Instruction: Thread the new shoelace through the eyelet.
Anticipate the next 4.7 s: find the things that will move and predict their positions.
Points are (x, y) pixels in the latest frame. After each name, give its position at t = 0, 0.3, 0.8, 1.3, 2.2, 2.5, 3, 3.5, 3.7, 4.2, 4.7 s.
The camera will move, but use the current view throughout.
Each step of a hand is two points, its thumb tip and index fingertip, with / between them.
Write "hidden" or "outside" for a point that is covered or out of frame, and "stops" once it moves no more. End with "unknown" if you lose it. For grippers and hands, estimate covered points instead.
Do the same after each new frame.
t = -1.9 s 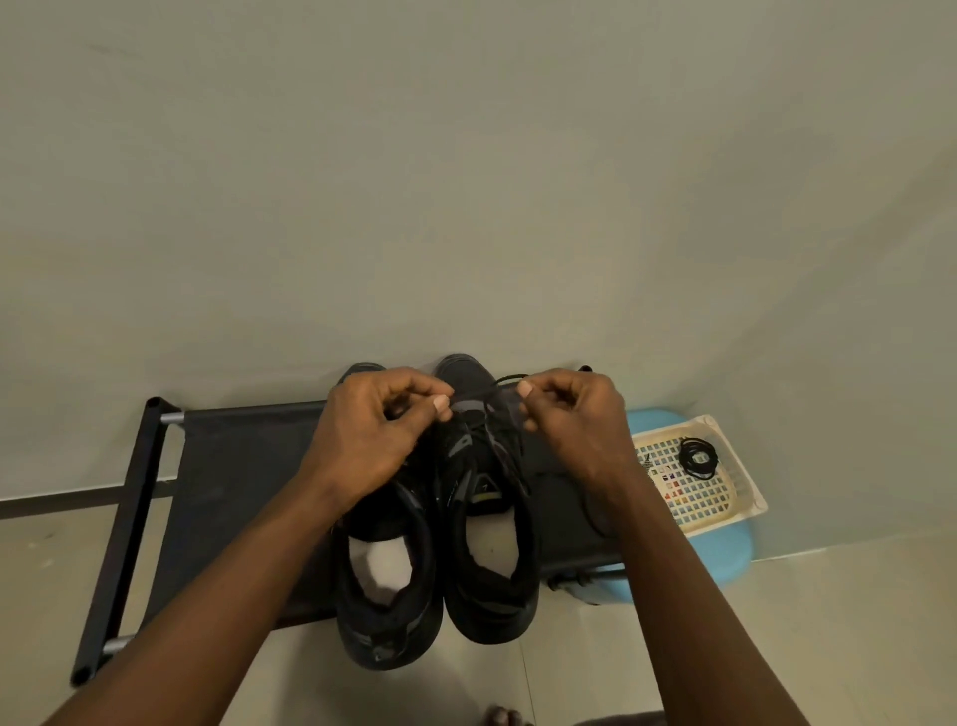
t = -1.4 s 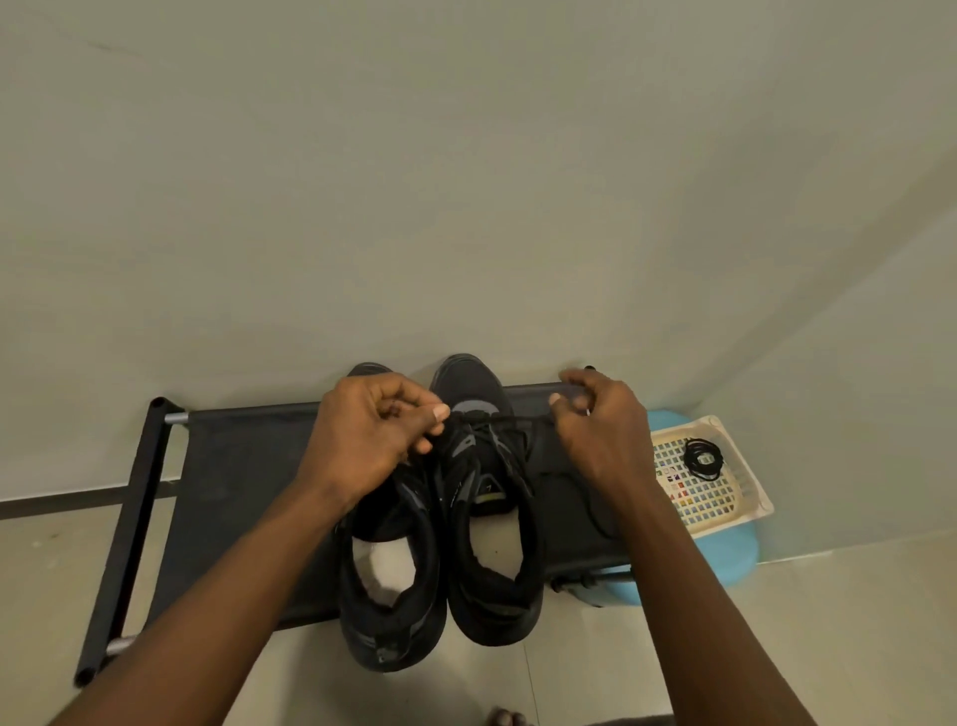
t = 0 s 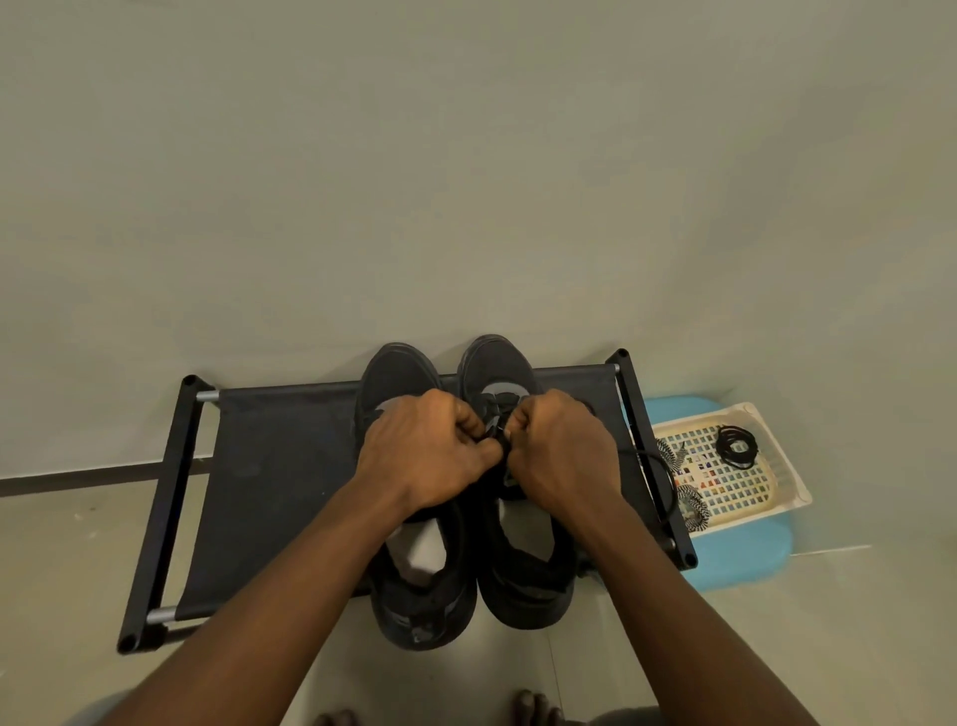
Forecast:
black shoelace: (498, 422) (499, 422) (493, 419) (491, 410) (496, 422) (472, 372) (497, 421) (461, 351) (462, 378) (501, 412) (461, 377)
left hand: (498, 440)/(484, 443) (507, 435)/(488, 437) (477, 417)/(484, 415) (456, 388)/(465, 395) (480, 426)/(484, 434) (430, 348)/(456, 349) (480, 436)/(478, 422) (430, 321)/(432, 334) (439, 309)/(437, 336) (489, 415)/(475, 427) (461, 340)/(444, 333)
right hand: (515, 431)/(513, 434) (515, 433)/(510, 447) (506, 429)/(499, 444) (518, 426)/(510, 434) (511, 434)/(512, 425) (512, 434)/(520, 417) (509, 433)/(525, 416) (511, 429)/(529, 409) (512, 430)/(530, 411) (510, 430)/(533, 408) (510, 427)/(534, 416)

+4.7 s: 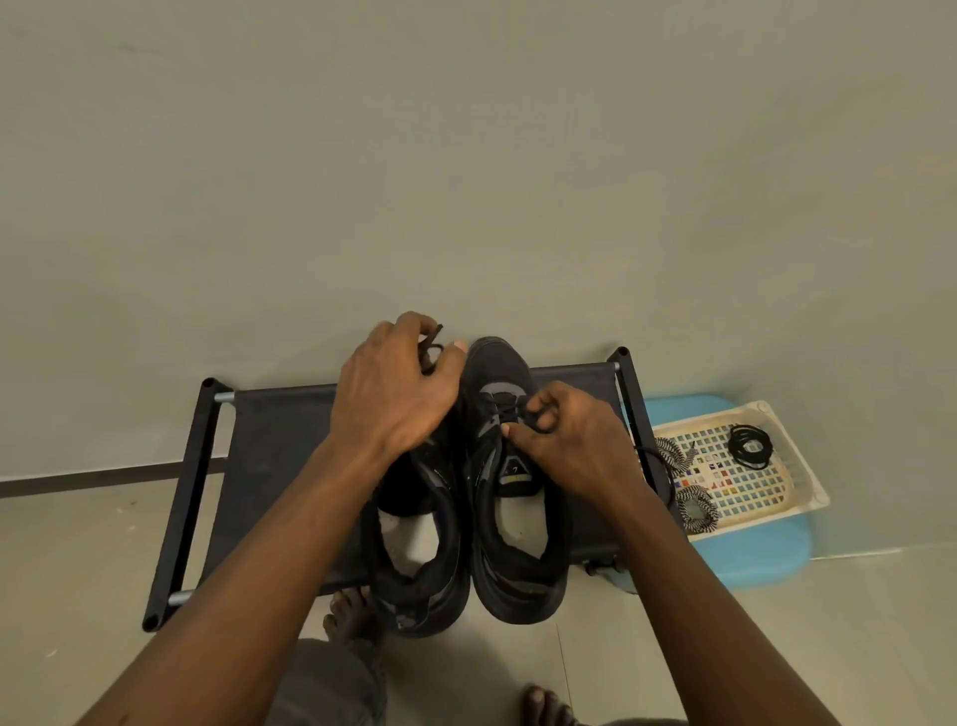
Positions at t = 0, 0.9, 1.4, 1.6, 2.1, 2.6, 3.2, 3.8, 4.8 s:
black shoelace: (456, 374) (454, 376) (485, 354) (476, 373) (509, 413) (523, 424) (527, 425) stops
left hand: (454, 339)/(440, 332) (409, 291)/(476, 308) (494, 351)/(513, 355) (461, 342)/(483, 336) (509, 426)/(511, 426) (526, 424)/(524, 432) (517, 432)/(527, 432) (528, 438)/(526, 420) (528, 460)/(513, 391)
right hand: (507, 423)/(531, 411) (455, 415)/(474, 407) (494, 374)/(482, 392) (521, 381)/(519, 389) (533, 447)/(535, 434) (554, 439)/(541, 443) (544, 432)/(542, 443) (546, 426)/(542, 434) (543, 438)/(538, 442)

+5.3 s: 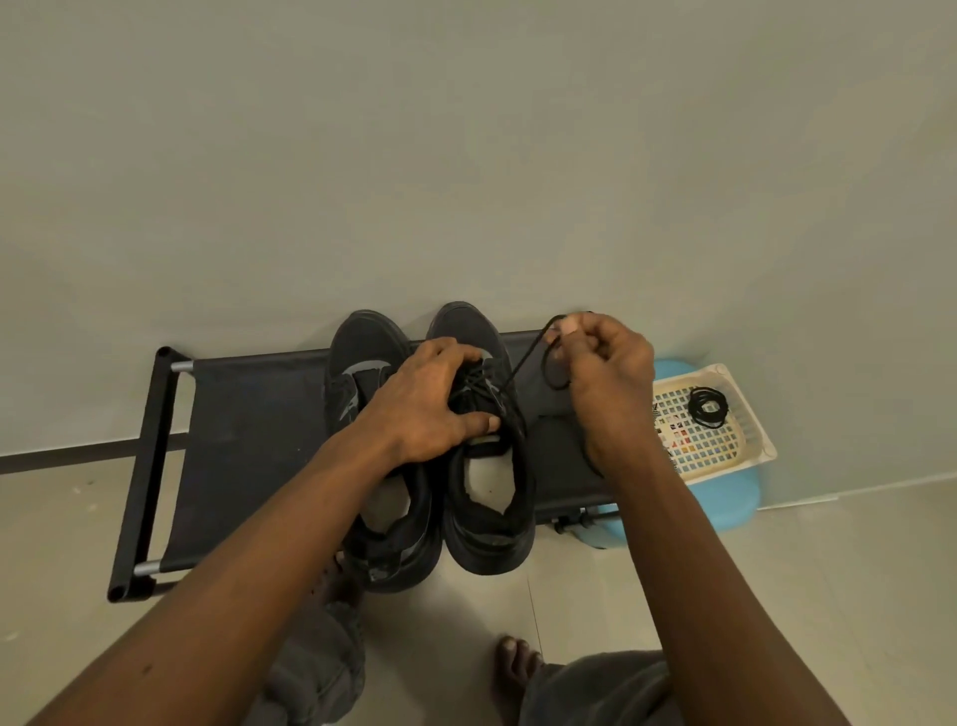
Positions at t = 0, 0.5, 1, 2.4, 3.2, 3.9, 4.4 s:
black shoelace: (526, 356) (493, 390) (539, 356) (498, 378) (489, 307) (475, 365) (497, 349)
left hand: (496, 420)/(481, 347) (499, 420)/(477, 344) (497, 418)/(471, 332) (499, 419)/(476, 343) (433, 306)/(447, 316) (471, 355)/(480, 345) (427, 358)/(441, 345)
right hand: (568, 321)/(555, 330) (506, 394)/(504, 402) (595, 321)/(573, 327) (522, 348)/(518, 353) (593, 299)/(552, 292) (476, 359)/(458, 331) (550, 345)/(539, 337)

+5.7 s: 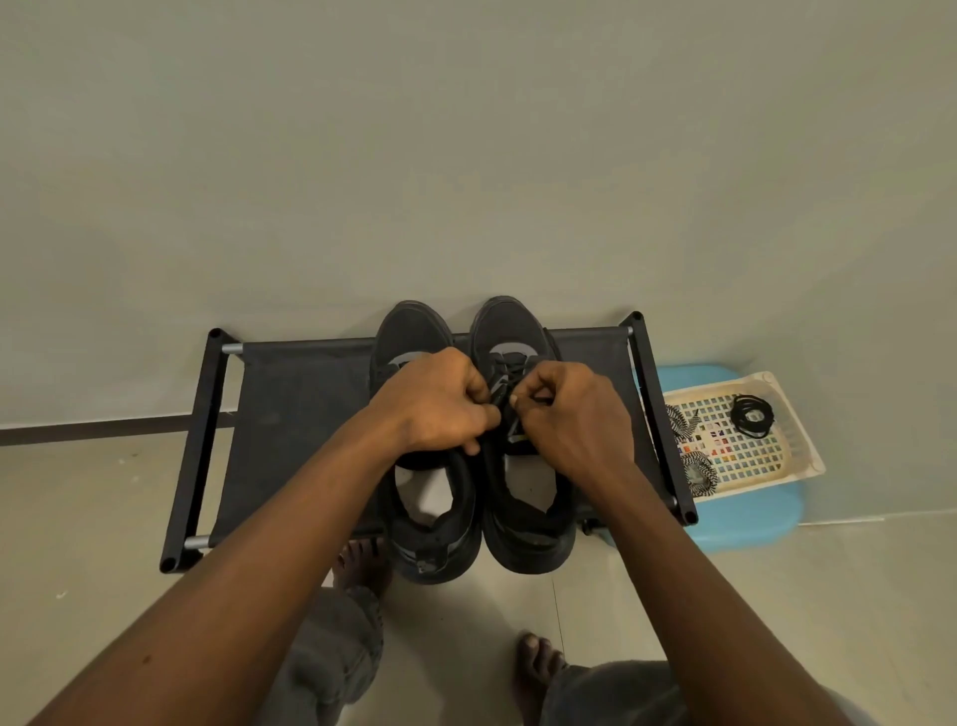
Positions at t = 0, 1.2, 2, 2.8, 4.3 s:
black shoelace: (504, 385) (508, 380) (500, 385) (506, 355) (466, 307)
left hand: (495, 413)/(489, 427) (487, 382)/(495, 382) (482, 351)/(490, 361) (491, 321)/(478, 339) (434, 269)/(433, 279)
right hand: (522, 395)/(518, 400) (524, 394)/(514, 390) (519, 387)/(513, 391) (526, 383)/(517, 380) (530, 385)/(525, 385)

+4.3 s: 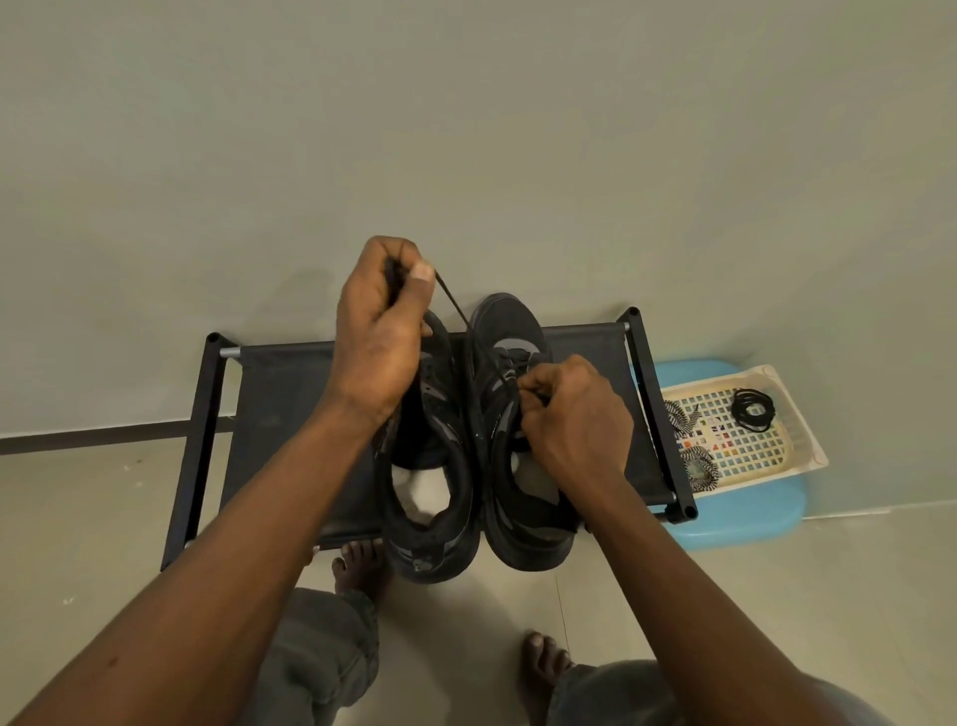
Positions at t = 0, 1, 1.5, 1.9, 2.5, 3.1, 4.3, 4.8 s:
black shoelace: (456, 307) (445, 324) (471, 379) (507, 367) (498, 366) (513, 351) (545, 401) (546, 400)
left hand: (423, 270)/(422, 280) (464, 324)/(462, 338) (419, 328)/(454, 279) (491, 361)/(491, 272) (488, 337)/(482, 280) (491, 314)/(500, 306) (539, 391)/(539, 390) (539, 400)/(545, 393)
right hand: (523, 383)/(519, 383) (519, 390)/(541, 366) (520, 381)/(530, 376) (516, 375)/(512, 361) (492, 374)/(503, 350) (533, 342)/(527, 336) (558, 399)/(562, 392) (552, 402)/(558, 398)

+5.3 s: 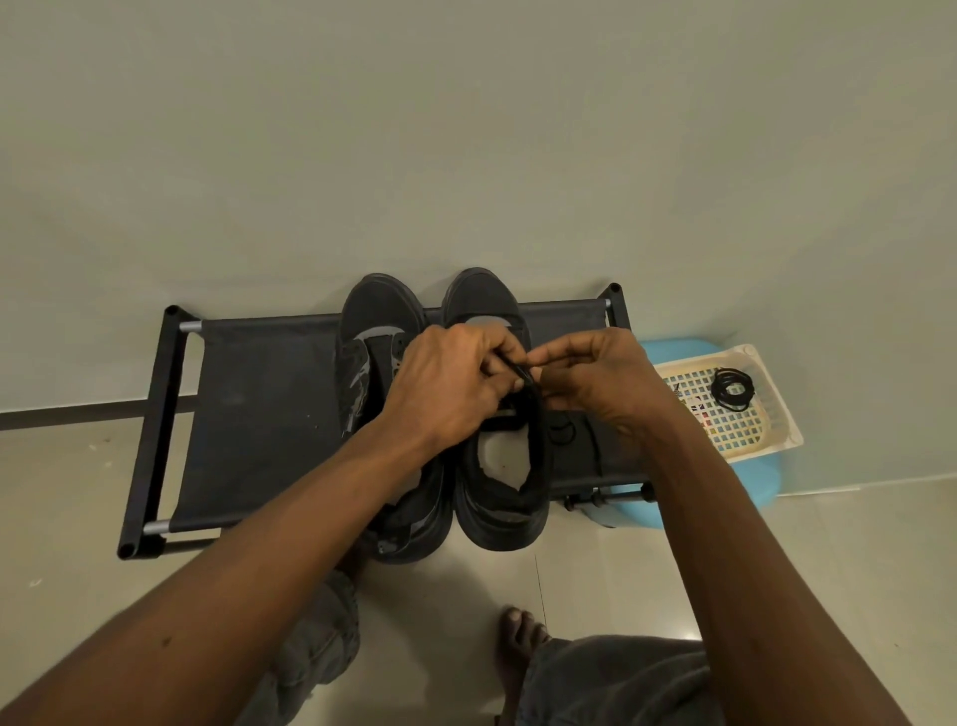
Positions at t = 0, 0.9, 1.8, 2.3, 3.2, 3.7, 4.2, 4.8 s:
black shoelace: (519, 370) (538, 377) (569, 365) (546, 349) (519, 375) (554, 300) (532, 293) (503, 337)
left hand: (517, 377)/(524, 360) (525, 400)/(506, 313) (534, 403)/(494, 308) (532, 402)/(495, 311) (535, 402)/(502, 312) (541, 320)/(510, 301) (476, 299)/(482, 300) (462, 320)/(467, 311)
right hand: (535, 376)/(529, 365) (570, 343)/(551, 330) (634, 284)/(626, 289) (558, 328)/(554, 344) (541, 378)/(539, 380) (592, 270)/(540, 249) (608, 276)/(571, 267) (531, 328)/(523, 295)

